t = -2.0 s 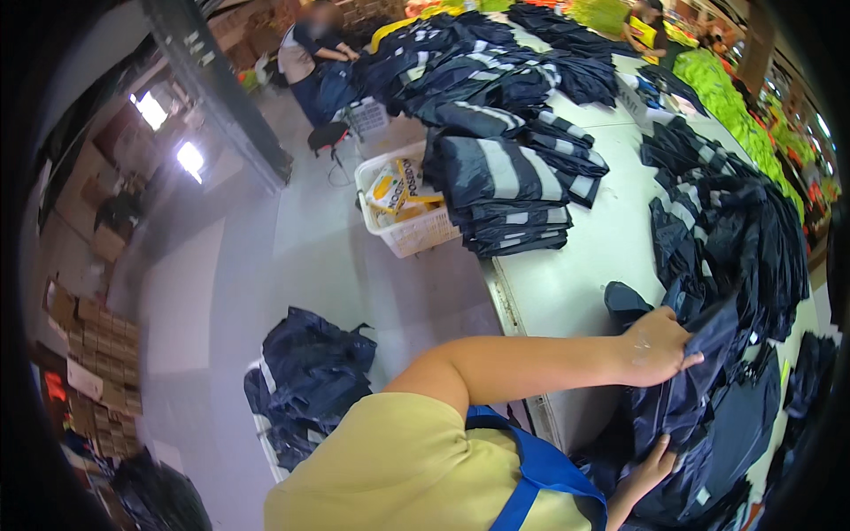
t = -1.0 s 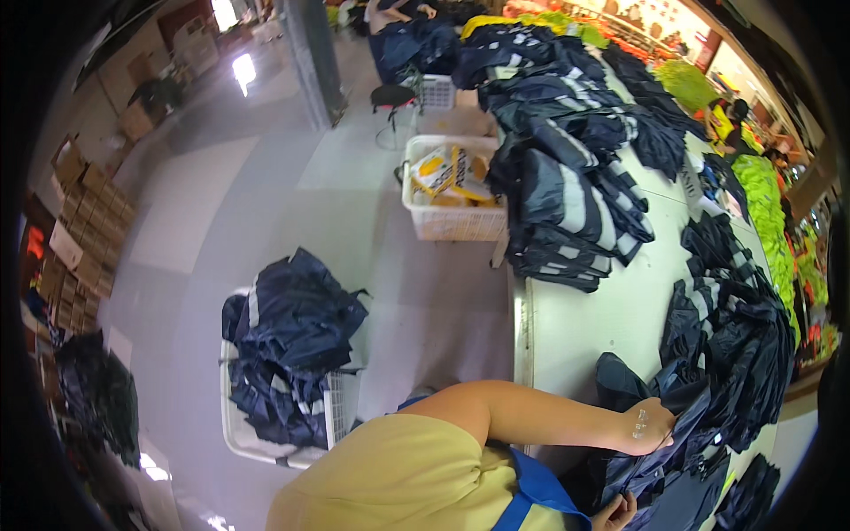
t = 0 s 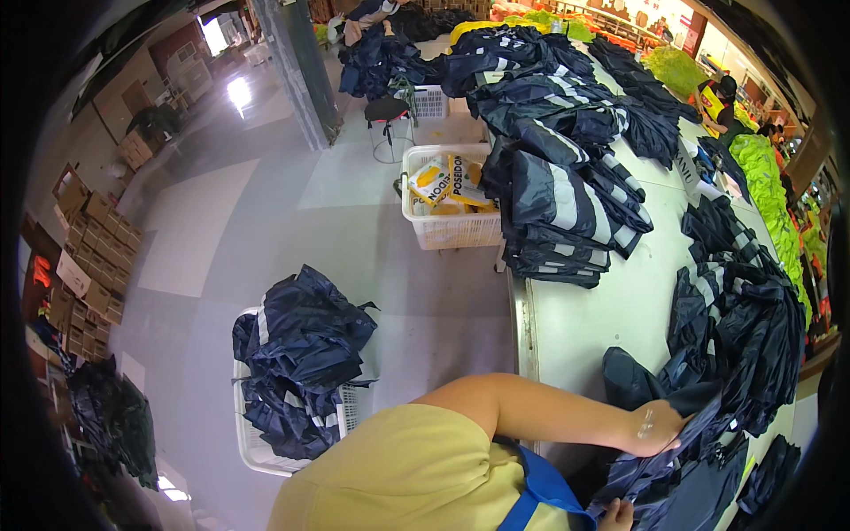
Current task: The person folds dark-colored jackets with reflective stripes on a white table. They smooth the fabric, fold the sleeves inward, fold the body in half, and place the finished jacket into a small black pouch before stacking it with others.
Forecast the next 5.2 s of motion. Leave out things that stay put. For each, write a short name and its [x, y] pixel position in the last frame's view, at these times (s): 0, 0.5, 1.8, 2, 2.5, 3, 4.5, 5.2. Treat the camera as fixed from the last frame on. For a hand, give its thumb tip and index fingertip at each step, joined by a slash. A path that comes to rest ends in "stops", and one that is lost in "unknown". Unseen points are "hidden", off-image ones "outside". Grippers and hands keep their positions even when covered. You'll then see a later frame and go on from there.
navy jacket with reflective stripes: [653, 458] [664, 440] [591, 463] [598, 466] [586, 454] [579, 433] stops
left hand: [673, 444]/[684, 423] [783, 293]/[778, 269] [550, 524]/[560, 528] [565, 528]/[565, 522] [561, 474]/[563, 474] [554, 469]/[552, 469] [519, 334]/[524, 333] [526, 331]/[531, 325]
right hand: [618, 501]/[619, 504] outside outside outside outside outside [552, 420]/[556, 420] [552, 427]/[557, 426]

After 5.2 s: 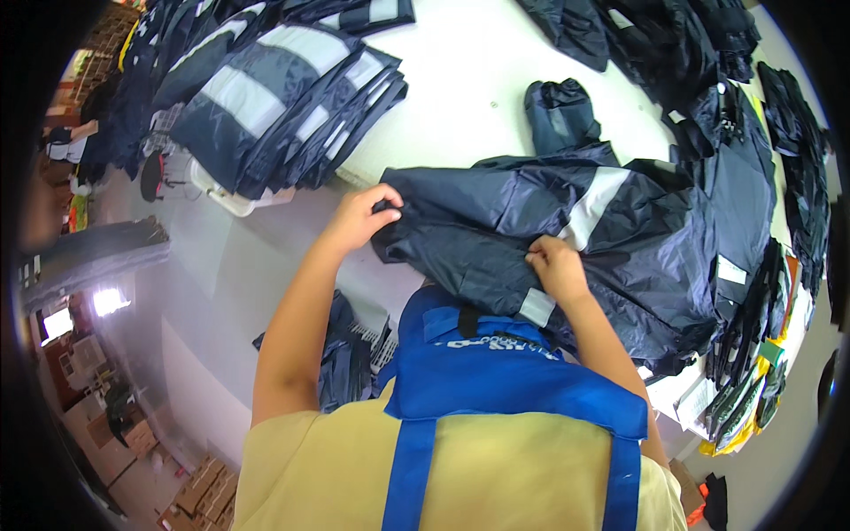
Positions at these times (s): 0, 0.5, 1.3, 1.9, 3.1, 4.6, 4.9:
navy jacket with reflective stripes: [571, 246] [557, 249] [611, 180] [601, 219] hidden [632, 216] [612, 213]
left hand: [396, 217]/[395, 205] [514, 167]/[506, 128] outside [494, 163]/[548, 101] unknown
right hand: [531, 259]/[535, 252] [695, 179]/[707, 196] [732, 372]/[733, 364] [714, 360]/[705, 348] unknown

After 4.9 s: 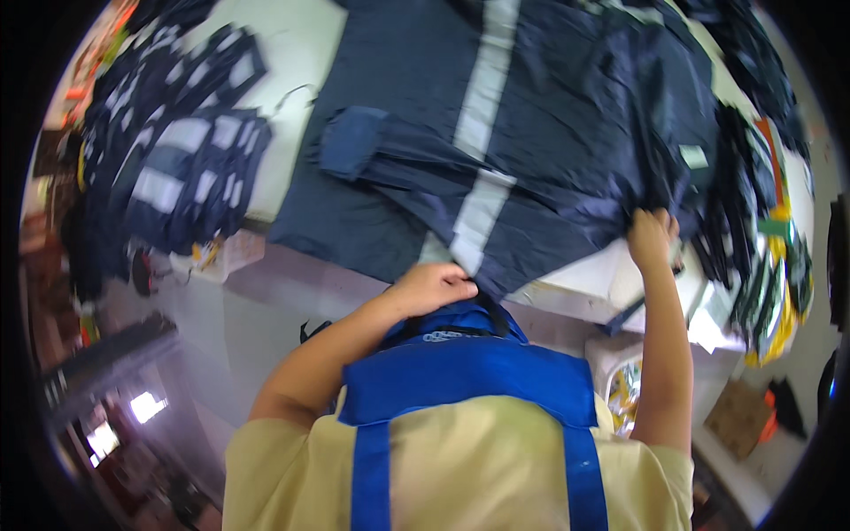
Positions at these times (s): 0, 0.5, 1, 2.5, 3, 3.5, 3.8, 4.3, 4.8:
navy jacket with reflective stripes: [498, 146] [459, 150] [399, 145] [389, 144] [357, 155] [417, 147] [421, 131] [492, 142] [503, 143]
left hand: [466, 278]/[459, 274] [362, 117]/[354, 125] [400, 164]/[427, 162] [492, 181]/[494, 168] [383, 213]/[346, 182] [340, 219]/[323, 179] [369, 229]/[361, 202] [430, 251]/[417, 240] [423, 238]/[424, 228]
right hand: [637, 230]/[639, 220] [434, 155]/[428, 158] [530, 155]/[486, 141] [500, 134]/[501, 105] [463, 148]/[454, 132] [442, 201]/[441, 177] [495, 206]/[496, 183] [499, 255]/[504, 242] [562, 240]/[559, 239]

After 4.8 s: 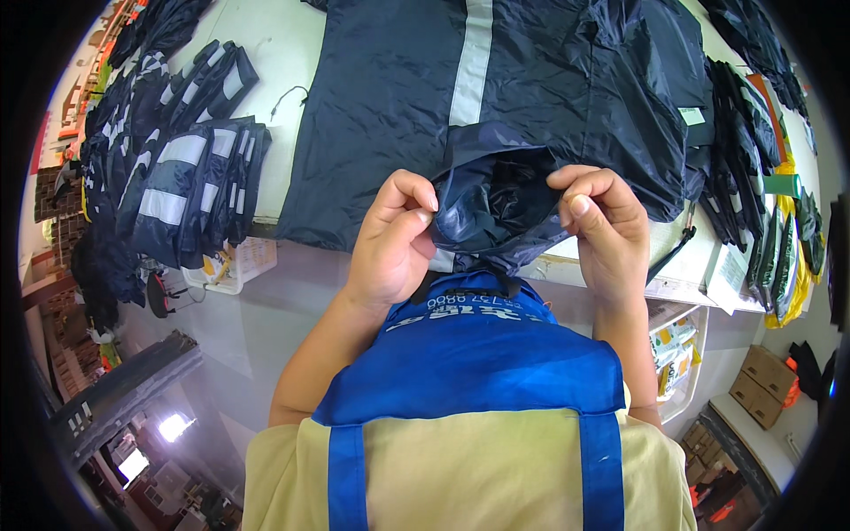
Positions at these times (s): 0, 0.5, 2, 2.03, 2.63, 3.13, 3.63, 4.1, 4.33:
left hand: [424, 215]/[424, 204] [429, 210]/[430, 208] [474, 208]/[485, 210] [474, 209]/[486, 211] [489, 209]/[494, 209] [488, 225]/[496, 220] [497, 232]/[506, 233] [475, 204]/[493, 192] [482, 215]/[504, 178]
right hand: [563, 201]/[559, 201] [517, 204]/[516, 199] [523, 193]/[521, 186] [529, 191]/[528, 182] [539, 224]/[546, 214] [527, 227]/[530, 209] [527, 244]/[530, 240] [562, 287]/[557, 299] [528, 263]/[536, 233]

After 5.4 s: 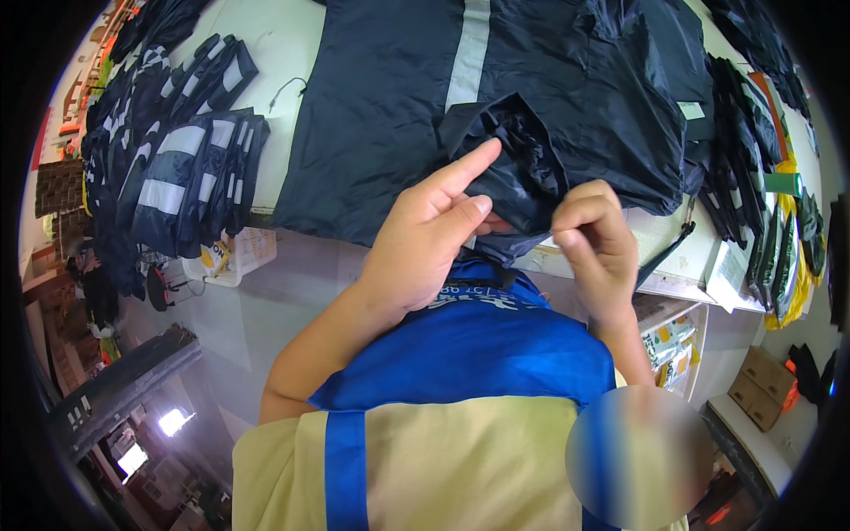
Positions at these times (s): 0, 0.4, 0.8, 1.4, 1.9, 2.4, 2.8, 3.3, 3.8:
navy jacket with reflective stripes: [485, 106] [551, 109] [531, 102] [500, 105] [444, 106] [457, 113] [465, 119] [467, 119] [474, 138]
thread snips with dark strap: [691, 210] [691, 210] [702, 236] [567, 213] [683, 226] [689, 238] stops
left hand: [483, 204]/[492, 154] [490, 207]/[486, 144] [523, 210]/[511, 140] [527, 213]/[519, 145] [446, 195]/[449, 151] [301, 171]/[308, 158] [293, 149]/[292, 156] [283, 131]/[304, 133] [289, 186]/[287, 181]
right hand: [562, 227]/[566, 222] [695, 229]/[699, 228] [696, 228]/[696, 222] [563, 230]/[571, 197] [683, 202]/[684, 182] [672, 187]/[686, 176] [470, 262]/[462, 214] [500, 268]/[485, 247] [653, 192]/[656, 185]

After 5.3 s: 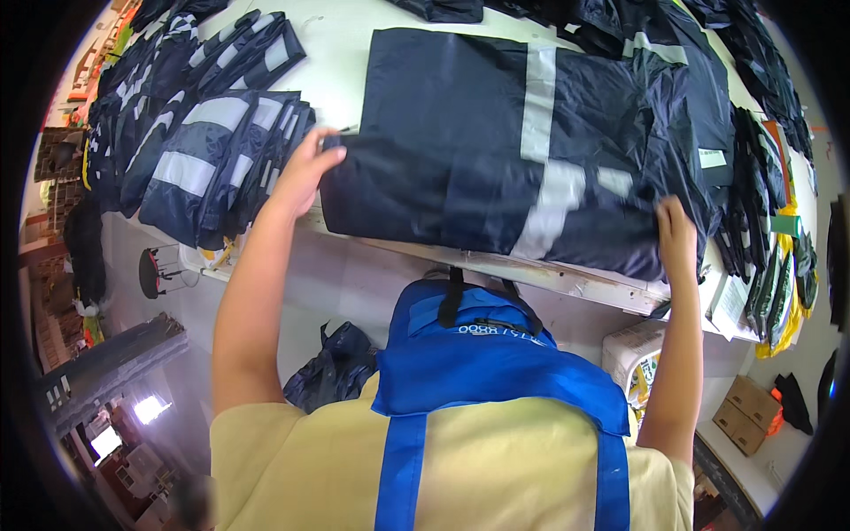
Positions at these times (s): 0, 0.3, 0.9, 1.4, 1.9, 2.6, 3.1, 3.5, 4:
navy jacket with reflective stripes: [518, 153] [528, 150] [533, 169] [539, 168] [546, 141] [527, 136] [537, 133] [563, 141] [613, 156]
left hand: [344, 154]/[342, 137] [376, 158]/[372, 153] [432, 206]/[432, 172] [624, 151]/[628, 114] [611, 155]/[614, 136] [447, 110]/[431, 92] [546, 163]/[535, 125] [583, 169]/[583, 169] [609, 175]/[619, 166]
right hand: [657, 211]/[659, 209] [634, 167]/[638, 170] [610, 214]/[616, 212] [670, 50]/[681, 62] [570, 137]/[561, 119] [665, 181]/[666, 154] [613, 173]/[606, 140] [619, 211]/[621, 169] [703, 287]/[701, 294]

